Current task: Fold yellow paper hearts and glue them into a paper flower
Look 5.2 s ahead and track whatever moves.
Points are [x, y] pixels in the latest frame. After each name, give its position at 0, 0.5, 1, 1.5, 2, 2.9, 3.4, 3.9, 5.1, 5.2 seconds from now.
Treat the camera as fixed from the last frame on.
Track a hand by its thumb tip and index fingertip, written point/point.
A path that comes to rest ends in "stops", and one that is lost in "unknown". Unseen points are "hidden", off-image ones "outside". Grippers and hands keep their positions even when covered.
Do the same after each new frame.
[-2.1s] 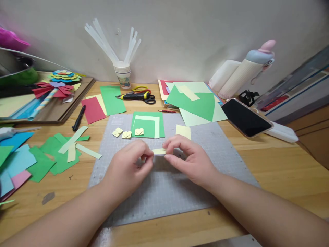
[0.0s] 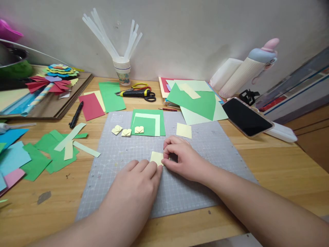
left hand: [149, 182]/[159, 174] [151, 182]/[158, 177] [153, 180]/[157, 177] [156, 180]/[158, 179] [156, 180]/[159, 175] [157, 180]/[160, 176] [158, 179]/[161, 172] [157, 178]/[162, 171] [148, 185]/[158, 176] [149, 184]/[159, 176]
right hand: [164, 159]/[168, 162] [164, 158]/[168, 162] [165, 158]/[169, 162] [164, 158]/[168, 163] [165, 158]/[168, 162] [165, 157]/[168, 161] [164, 157]/[168, 161] [165, 157]/[168, 161] [168, 174]/[167, 177] [169, 168]/[175, 180]

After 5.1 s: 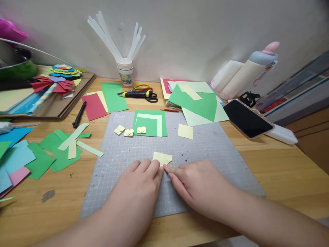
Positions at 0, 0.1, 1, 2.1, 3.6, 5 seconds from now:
small folded pale yellow paper: [162, 159] [162, 159] [166, 155] [165, 151] [159, 153] [160, 154]
left hand: [151, 185]/[160, 176] [152, 184]/[161, 176] [157, 163]/[163, 162] [165, 164]/[166, 167] [161, 156]/[155, 162] [162, 158]/[155, 163]
right hand: [170, 174]/[169, 177] [172, 168]/[177, 180] [174, 156]/[176, 160] [166, 156]/[171, 167] unknown

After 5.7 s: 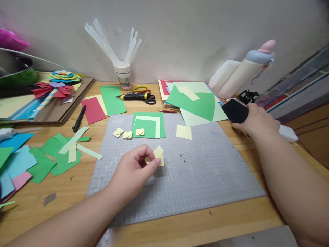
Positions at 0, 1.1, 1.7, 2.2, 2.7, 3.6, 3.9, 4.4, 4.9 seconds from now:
small folded pale yellow paper: [158, 156] [159, 152] [163, 157] [163, 158] [152, 150] [153, 158] [154, 159] [155, 162] [161, 164]
left hand: [160, 159]/[153, 164] [161, 157]/[154, 162] [167, 164]/[160, 169] [166, 162]/[154, 161] [155, 152]/[146, 140] [158, 158]/[152, 148] [157, 158]/[153, 149] [161, 159]/[156, 148] [164, 157]/[160, 158]
right hand: [230, 122]/[246, 107] [162, 158]/[166, 167] [167, 167]/[173, 171] [164, 168]/[171, 174] [150, 163]/[155, 161] [158, 159]/[162, 160] [159, 158]/[162, 161] [160, 156]/[163, 159] [159, 159]/[166, 164]

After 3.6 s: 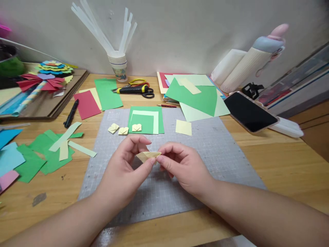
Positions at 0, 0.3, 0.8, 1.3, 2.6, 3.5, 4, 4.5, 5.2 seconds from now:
small folded pale yellow paper: [149, 156] [149, 157] [151, 160] [157, 163] [164, 157] [165, 157] [164, 161] [162, 152] [162, 155]
left hand: [155, 156]/[148, 145] [154, 157]/[149, 146] [158, 157]/[152, 146] [161, 155]/[156, 156] [156, 149]/[154, 159] [153, 149]/[155, 158] [157, 155]/[154, 162] [161, 159]/[155, 165] [163, 161]/[152, 165]
right hand: [154, 158]/[158, 158] [156, 157]/[158, 159] [156, 155]/[160, 157] [156, 158]/[163, 163] [157, 154]/[163, 161] [156, 155]/[163, 161] [153, 161]/[162, 166] [156, 157]/[160, 160] [153, 160]/[162, 163]

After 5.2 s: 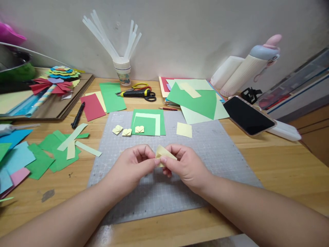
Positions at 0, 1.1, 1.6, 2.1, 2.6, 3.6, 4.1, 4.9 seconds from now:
small folded pale yellow paper: [164, 154] [164, 151] [163, 158] [158, 152] [158, 158] [157, 162] stops
left hand: [165, 160]/[155, 164] [160, 156]/[154, 168] [159, 155]/[153, 166] [154, 155]/[152, 158] [150, 160]/[152, 165] [155, 163]/[152, 169] stops
right hand: [156, 159]/[164, 162] [160, 153]/[165, 159] [158, 159]/[161, 165] [161, 158]/[160, 146] [165, 159]/[165, 164] [161, 161]/[163, 166] [160, 160]/[165, 164] [158, 161]/[165, 164]

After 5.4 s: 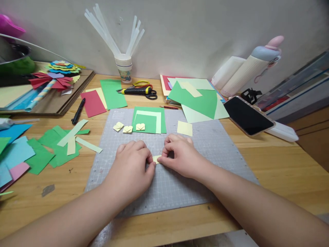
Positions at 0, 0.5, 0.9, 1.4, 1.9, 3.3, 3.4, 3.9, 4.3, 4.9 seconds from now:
left hand: [153, 160]/[151, 165] [141, 161]/[155, 164] [140, 159]/[156, 161] [140, 160]/[156, 160] [140, 160]/[156, 160] [159, 158]/[158, 159] [160, 157]/[156, 161] [160, 153]/[157, 160] [160, 155]/[155, 158] [161, 154]/[156, 162]
right hand: [159, 158]/[165, 161] [159, 156]/[165, 159] [159, 168]/[161, 170] [155, 172]/[157, 168] [152, 182]/[150, 174] [163, 156]/[164, 161] [164, 153]/[165, 159] [163, 158]/[165, 161] [162, 159]/[162, 163] [162, 155]/[164, 160]

